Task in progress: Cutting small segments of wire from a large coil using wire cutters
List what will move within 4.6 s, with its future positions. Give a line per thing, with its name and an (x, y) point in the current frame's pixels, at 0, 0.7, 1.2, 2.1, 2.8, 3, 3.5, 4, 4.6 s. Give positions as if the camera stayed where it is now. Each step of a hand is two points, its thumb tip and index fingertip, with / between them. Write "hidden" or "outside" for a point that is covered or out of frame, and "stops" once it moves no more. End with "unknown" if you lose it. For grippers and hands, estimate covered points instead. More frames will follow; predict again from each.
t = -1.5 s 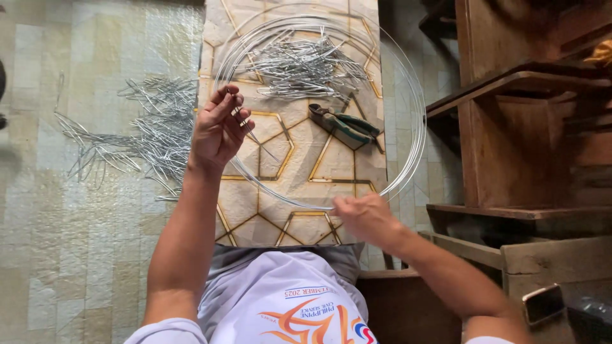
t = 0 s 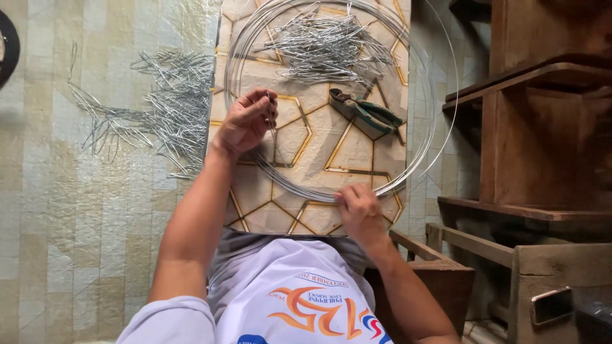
large coil of silver wire: (330, 97) (334, 105) stops
short bent wire piece: (273, 125) (285, 140) (306, 146) (305, 151) stops
left hand: (266, 100)/(274, 93) (281, 128)/(283, 120) (300, 146)/(301, 132) (299, 151)/(301, 139) (299, 151)/(302, 146) (300, 152)/(303, 147) (301, 152)/(305, 146) (294, 143)/(297, 137) (290, 140)/(292, 135)
right hand: (335, 195)/(339, 198) (321, 161)/(319, 151) (314, 162)/(315, 155) (313, 164)/(315, 160) (312, 166)/(312, 160) (312, 165)/(313, 161) (313, 166)/(313, 160) (312, 167)/(318, 155) (324, 175)/(321, 168)

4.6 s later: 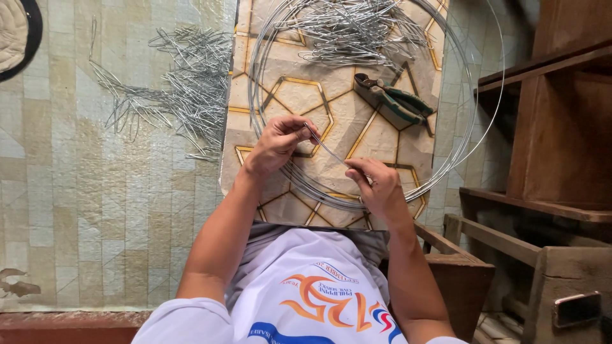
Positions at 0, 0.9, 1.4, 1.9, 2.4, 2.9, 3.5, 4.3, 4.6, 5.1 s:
left hand: (311, 131)/(313, 126) (318, 135)/(319, 109) (326, 142)/(333, 116) (315, 124)/(319, 117) (316, 122)/(322, 122) (316, 123)/(318, 118) (314, 124)/(316, 122) (312, 120)/(319, 117) stops
right hand: (345, 171)/(343, 163) (352, 158)/(350, 160) (354, 156)/(351, 156) (350, 157)/(348, 159) (349, 158)/(345, 154) (349, 155)/(347, 150) (348, 156)/(347, 158) (349, 155)/(347, 149) stops

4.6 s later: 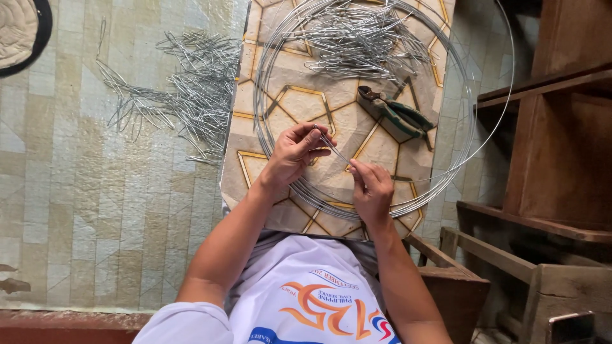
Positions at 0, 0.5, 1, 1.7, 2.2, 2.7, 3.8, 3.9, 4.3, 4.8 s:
short bent wire piece: (333, 146) (333, 148) (327, 149) (328, 150) (325, 147) (335, 143) (325, 150) (325, 150) (327, 156) (322, 157)
left hand: (318, 131)/(326, 128) (316, 131)/(325, 127) (308, 129)/(314, 128) (313, 133)/(318, 132) (338, 161)/(341, 149) (333, 149)/(318, 123) (321, 145)/(330, 137) (308, 135)/(323, 134) (293, 131)/(316, 154) (279, 126)/(300, 149)
right hand: (351, 167)/(349, 161) (350, 168)/(348, 161) (351, 177)/(357, 163) (354, 171)/(354, 173) (351, 163)/(354, 166) (362, 160)/(366, 165) (353, 167)/(357, 173) (353, 169)/(357, 174) (351, 171)/(355, 176) (351, 176)/(348, 167)

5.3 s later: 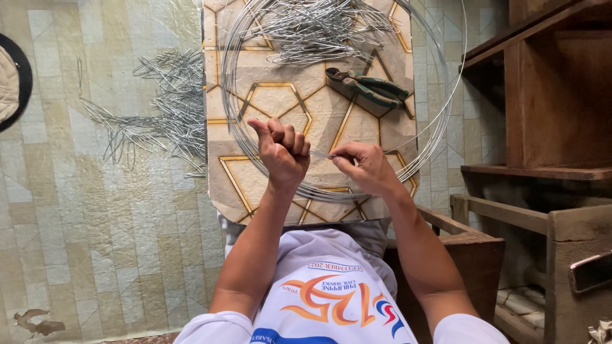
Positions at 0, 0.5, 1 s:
left hand: (247, 123)/(274, 142) (253, 131)/(281, 149) (286, 146)/(308, 156)

